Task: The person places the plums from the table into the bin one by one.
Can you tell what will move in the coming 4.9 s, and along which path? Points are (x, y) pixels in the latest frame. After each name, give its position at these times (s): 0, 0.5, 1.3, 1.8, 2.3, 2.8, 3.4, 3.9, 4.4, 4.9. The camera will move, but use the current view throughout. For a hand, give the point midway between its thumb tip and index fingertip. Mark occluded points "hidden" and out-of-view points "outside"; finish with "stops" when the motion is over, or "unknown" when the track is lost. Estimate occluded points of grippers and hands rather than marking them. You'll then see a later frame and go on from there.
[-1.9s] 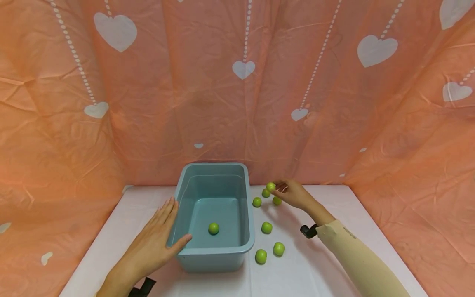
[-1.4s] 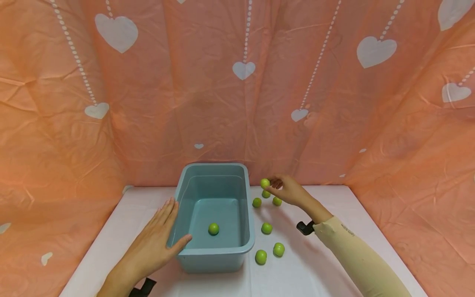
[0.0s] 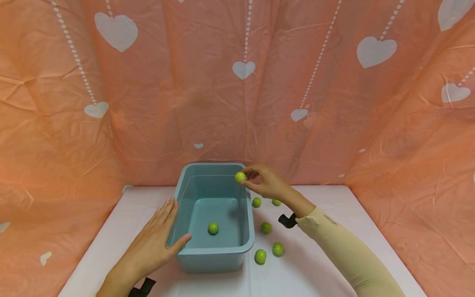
green plum: (240, 177) (230, 182) (216, 192) (210, 198) (207, 206) (206, 213) (210, 218) (202, 241) hidden hidden
right hand: (239, 180) (227, 185) (214, 194) (208, 200) (206, 208) (205, 215) (208, 219) (207, 218) (206, 213) (211, 198)

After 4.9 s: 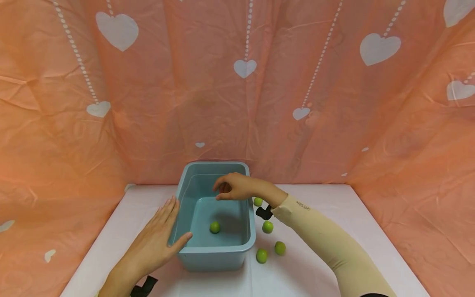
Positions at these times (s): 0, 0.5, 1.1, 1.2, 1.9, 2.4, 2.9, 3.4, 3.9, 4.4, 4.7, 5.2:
right hand: (212, 197) (221, 189) (238, 182) (240, 183) (259, 184) (267, 189) (272, 192) (275, 194) (276, 198) stops

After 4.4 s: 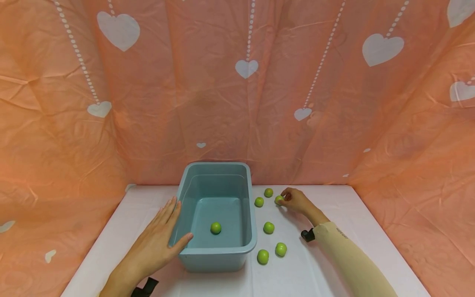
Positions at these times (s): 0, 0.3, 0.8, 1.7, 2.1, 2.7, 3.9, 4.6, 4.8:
green plum: (280, 200) (280, 201) (280, 201) (278, 195) (274, 190) (263, 185) (245, 180) (230, 186) (226, 189)
right hand: (277, 200) (277, 201) (277, 201) (275, 195) (271, 192) (260, 187) (242, 182) (228, 188) (224, 190)

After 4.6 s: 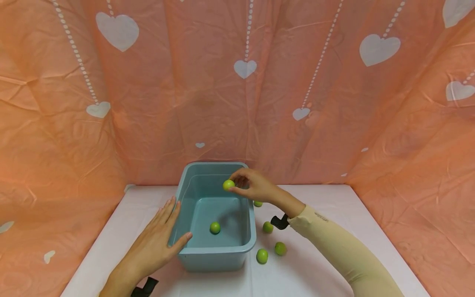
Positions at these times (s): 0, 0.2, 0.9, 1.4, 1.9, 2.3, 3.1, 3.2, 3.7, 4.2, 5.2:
green plum: (229, 186) (225, 188) (218, 194) (212, 199) (208, 203) (205, 207) (210, 217) (212, 219) (211, 223) (208, 246) hidden
right hand: (227, 188) (223, 190) (215, 197) (209, 202) (205, 206) (203, 209) (207, 219) (208, 220) (208, 224) (208, 224) (214, 196)

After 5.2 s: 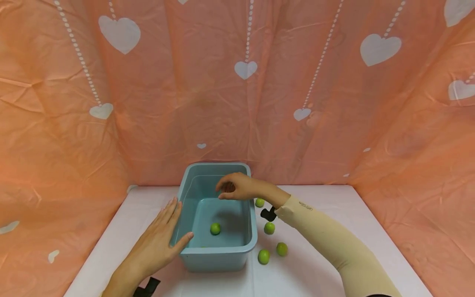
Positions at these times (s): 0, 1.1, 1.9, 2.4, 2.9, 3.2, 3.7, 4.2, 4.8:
right hand: (215, 196) (251, 175) (262, 184) (266, 188) (266, 193) (266, 193) (267, 194) (267, 193) (265, 189)

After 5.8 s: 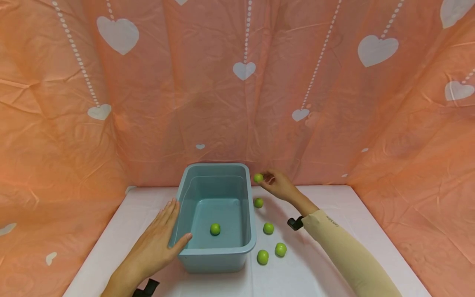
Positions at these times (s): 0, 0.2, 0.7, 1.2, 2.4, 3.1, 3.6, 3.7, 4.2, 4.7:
green plum: (258, 178) (256, 176) (254, 172) (241, 176) (219, 194) (213, 202) (208, 210) (208, 212) (208, 214) (211, 210)
right hand: (256, 181) (254, 180) (251, 175) (239, 179) (217, 197) (211, 205) (206, 213) (206, 215) (206, 216) (208, 212)

